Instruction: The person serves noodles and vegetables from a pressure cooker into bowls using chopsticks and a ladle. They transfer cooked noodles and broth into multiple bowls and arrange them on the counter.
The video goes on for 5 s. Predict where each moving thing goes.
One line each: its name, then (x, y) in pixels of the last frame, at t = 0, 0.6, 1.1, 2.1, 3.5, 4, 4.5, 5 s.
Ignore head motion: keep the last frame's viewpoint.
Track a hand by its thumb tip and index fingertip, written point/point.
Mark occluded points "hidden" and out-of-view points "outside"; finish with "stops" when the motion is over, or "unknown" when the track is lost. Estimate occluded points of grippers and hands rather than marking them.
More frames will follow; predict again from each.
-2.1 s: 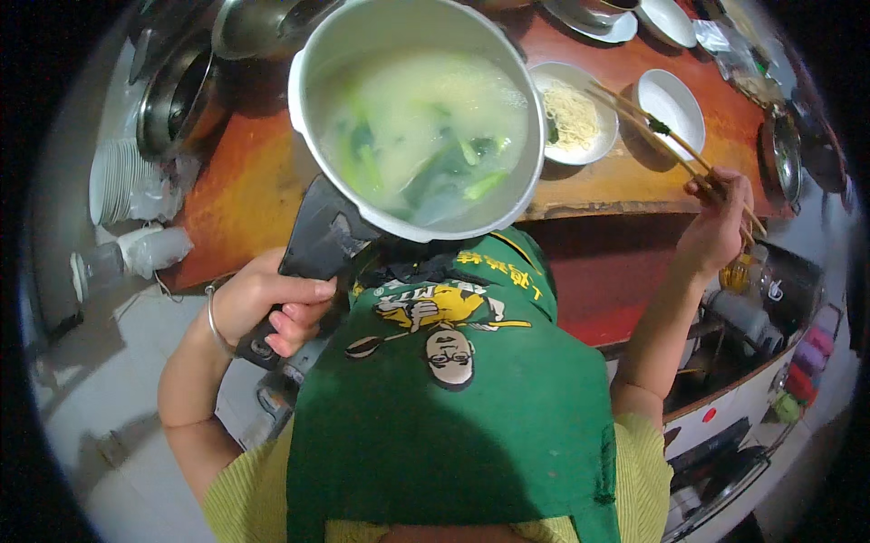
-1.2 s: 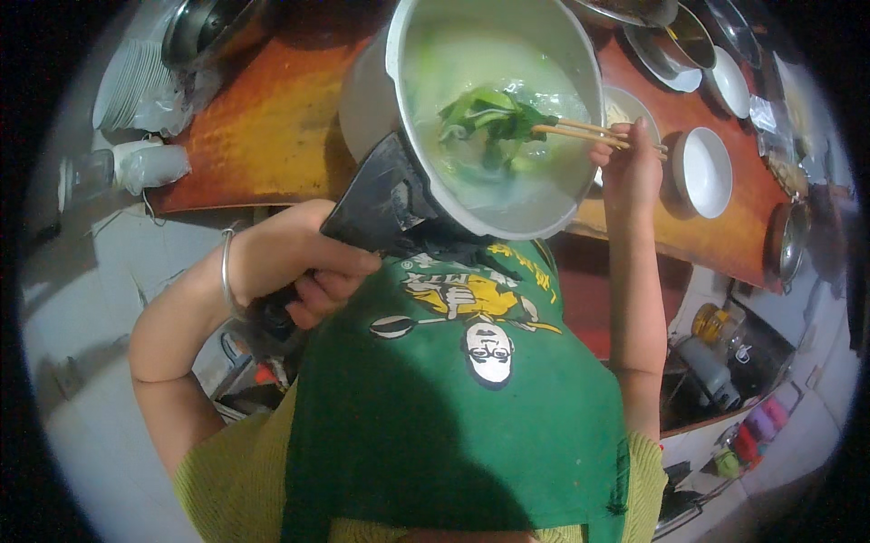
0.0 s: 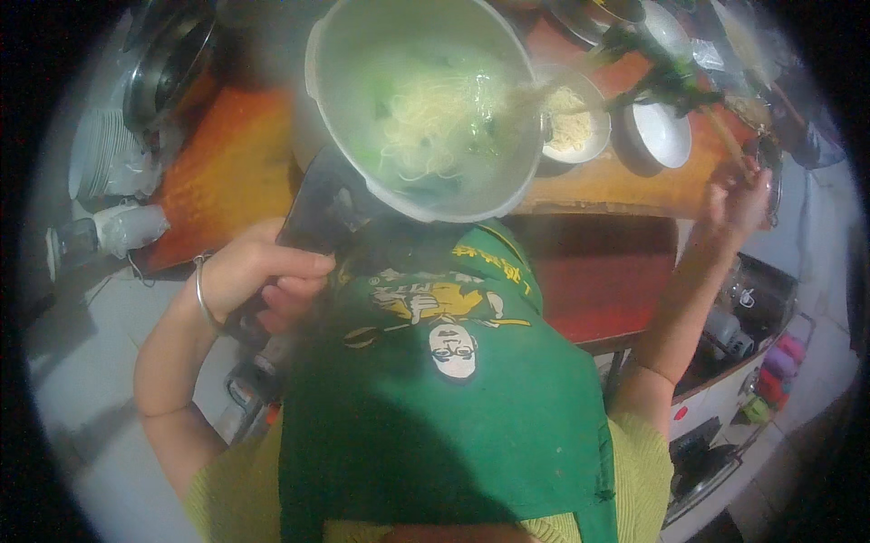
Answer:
pressure cooker with black handle: (419, 106) (418, 115) (403, 126) (393, 124) (397, 104) (425, 98) (433, 101) (425, 106)
pair of long wooden chopsticks: (707, 115) (536, 111) (521, 103) (478, 98) (679, 16) (786, 100) (625, 144) (580, 131)
left hand: (329, 259)/(286, 273) (332, 270)/(309, 276) (339, 287)/(300, 291) (338, 270)/(292, 284) (331, 264)/(294, 276) (332, 257)/(285, 275) (323, 269)/(317, 267) (308, 278)/(303, 274)
right hand: (767, 173)/(749, 158) (569, 112)/(561, 117) (573, 78)/(549, 91) (492, 70)/(484, 82) (725, 47)/(717, 42) (806, 128)/(808, 110) (675, 158)/(651, 156) (632, 180)/(616, 171)

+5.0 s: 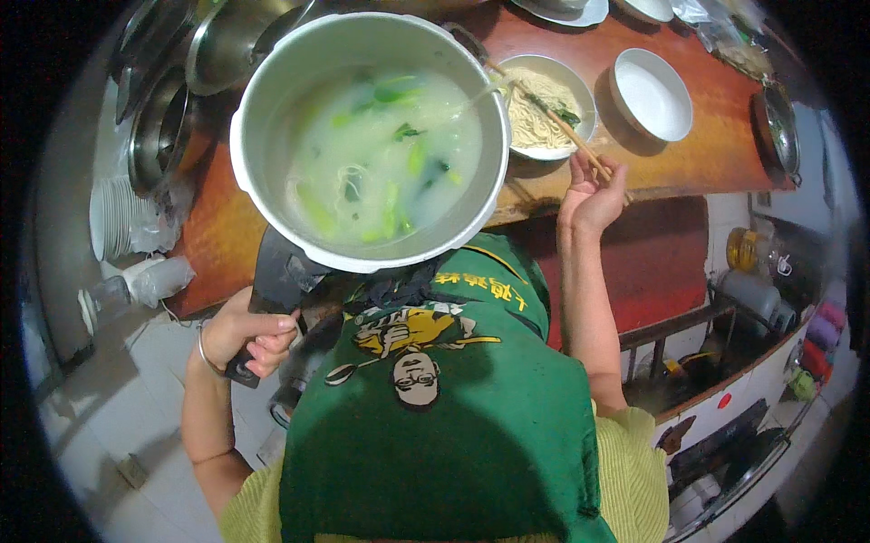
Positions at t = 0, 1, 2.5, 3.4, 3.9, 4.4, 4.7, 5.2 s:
pressure cooker with black handle: (370, 144) (360, 149) (363, 165) (326, 117) stops
pair of long wooden chopsticks: (557, 124) (629, 89) (687, 107) (800, 195) (687, 289) (670, 323) (657, 318) (704, 319)
left hand: (289, 325)/(287, 321) (291, 317)/(296, 311) (352, 277)/(367, 284) (638, 140)/(636, 146) (589, 179)/(592, 186) (630, 113)/(617, 122) (623, 109)/(616, 118) (580, 227)/(582, 228)
right hand: (624, 166)/(604, 160) (672, 74)/(637, 76) (725, 128)/(704, 117) (808, 249)/(793, 223) (711, 324)/(696, 313) (683, 363)/(673, 346) (674, 360)/(662, 340) (724, 360)/(708, 340)

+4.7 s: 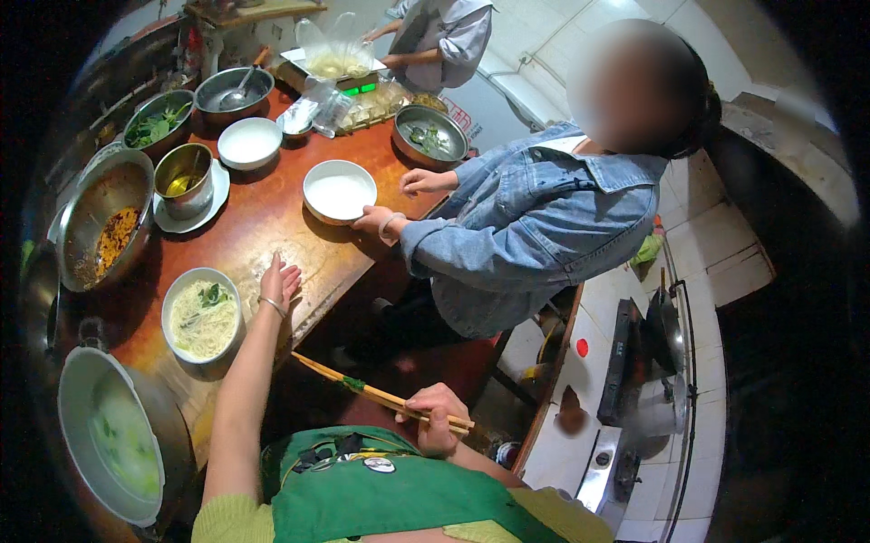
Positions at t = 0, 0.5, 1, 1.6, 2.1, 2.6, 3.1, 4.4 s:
pair of long wooden chopsticks: (381, 395) (393, 356) (270, 350) (223, 431) (365, 291) (407, 328) (345, 290) (290, 184)
white bowl with bluish rim: (203, 315) (203, 315) (203, 315) (203, 315) (219, 269) (219, 273) (220, 272) (208, 269)
left hand: (276, 252)/(284, 263) (286, 381)/(292, 380) (263, 429)/(271, 421) (211, 333)/(211, 344) (211, 308)/(205, 312) (205, 318)/(201, 310) (202, 321)/(202, 306) (197, 317)/(183, 306)
right hand: (436, 406)/(410, 404) (461, 357)/(428, 364) (467, 339)/(390, 338) (553, 441)/(403, 445) (508, 246)/(459, 265) (519, 260)/(482, 293) (406, 229)/(385, 242) (356, 173)/(342, 183)

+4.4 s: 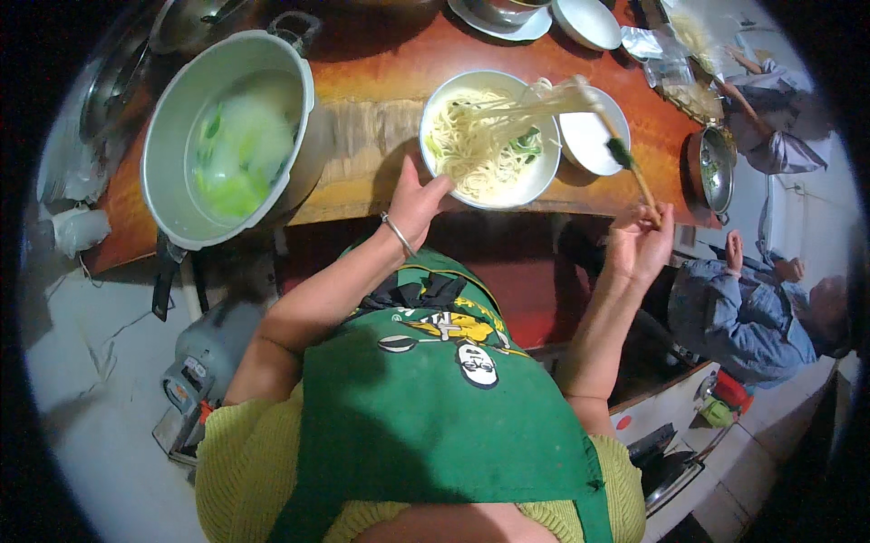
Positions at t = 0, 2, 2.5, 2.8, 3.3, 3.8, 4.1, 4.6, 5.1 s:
pair of long wooden chopsticks: (623, 153) (601, 130) (584, 150) (574, 146) (636, 116) (794, 124) (823, 190) (588, 181) (629, 112)
white bowl with bluish rim: (489, 140) (488, 110) (489, 111) (489, 109) (476, 102) (474, 103) (477, 104) (489, 107) (487, 104)
left hand: (454, 179)/(438, 150) (446, 149)/(451, 139) (444, 157)/(445, 137) (443, 154)/(445, 136) (441, 144)/(445, 134) (442, 142)/(449, 131) (437, 142)/(442, 134) (431, 144)/(437, 131) (427, 146)/(429, 132)
right hand: (675, 209)/(663, 209) (672, 180)/(657, 175) (645, 154)/(623, 157) (635, 170)/(615, 168) (691, 159)/(676, 157) (801, 186)/(798, 186) (811, 241)/(810, 235) (630, 201)/(609, 196) (674, 179)/(659, 164)

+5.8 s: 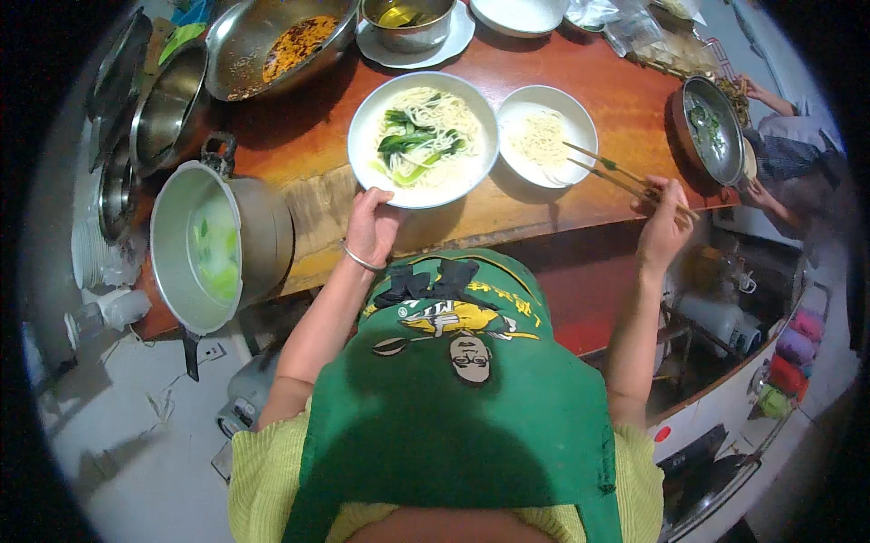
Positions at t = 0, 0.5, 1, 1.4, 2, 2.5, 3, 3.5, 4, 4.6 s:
pressure cooker with black handle: (217, 247) (217, 247) (217, 247) (217, 247) (217, 247) (217, 247) (117, 341) (111, 348) (99, 368) (100, 369)
pair of long wooden chopsticks: (629, 179) (599, 239) (524, 339) (535, 289) (504, 208) (229, 247) (118, 342) (116, 312) (134, 295) (153, 290)
white bowl with bluish rim: (423, 140) (394, 156) (404, 164) (442, 146) (448, 146) hidden hidden hidden hidden hidden
plain white bowl: (546, 136) (546, 136) (546, 136) (546, 136) (321, 184) (201, 268) (171, 296) stops
left hand: (388, 191)/(396, 167) (393, 178)/(401, 164) (431, 187)/(437, 173) (454, 171)/(453, 170) (338, 224)/(344, 208) (233, 286)/(235, 264) (163, 425)/(163, 408) (136, 401)/(143, 402) (127, 419)/(124, 421) (129, 423)/(125, 427)
right hand: (675, 183)/(652, 182) (647, 305)/(630, 281) (569, 440)/(556, 413) (594, 377)/(575, 353) (605, 273)/(573, 265) (243, 224)/(232, 250) (108, 340)/(113, 338) (108, 311)/(112, 303) (123, 286)/(132, 285) (143, 265)/(148, 279)

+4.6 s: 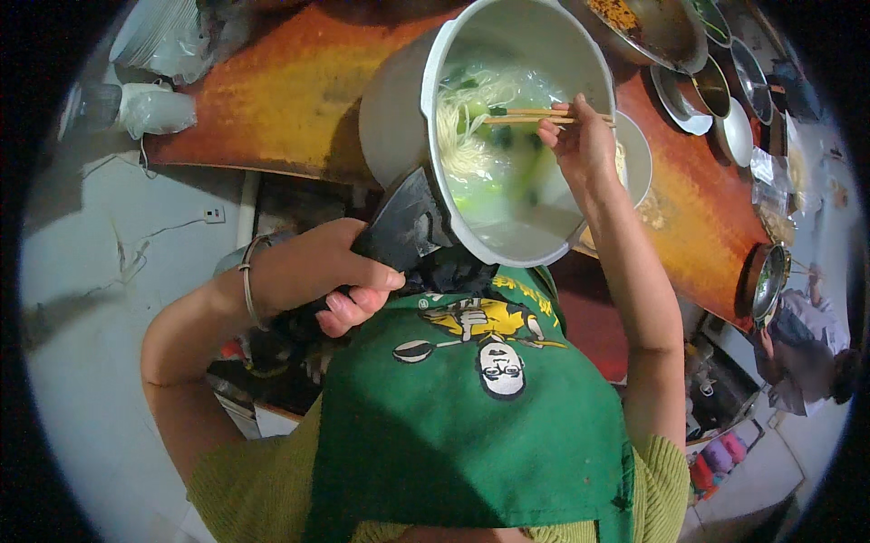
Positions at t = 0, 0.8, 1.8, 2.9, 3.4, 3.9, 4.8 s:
pressure cooker with black handle: (500, 132) (492, 123) (486, 115) (440, 110) (401, 103) (445, 114) (494, 123)
pair of long wooden chopsticks: (541, 118) (606, 113) (702, 217) (695, 190) (667, 258) (649, 209) (584, 102)
left hand: (402, 284)/(358, 286) (410, 286)/(374, 289) (412, 282)/(388, 280) (359, 279)/(358, 278) (322, 264)/(325, 268) (353, 274)/(344, 274) (391, 280)/(354, 283)
right hand: (585, 97)/(559, 107) (665, 124)/(644, 124) (731, 266)/(719, 249) (724, 273)/(714, 257) (694, 273)/(678, 262) (703, 244)/(690, 228) (665, 108)/(640, 110)

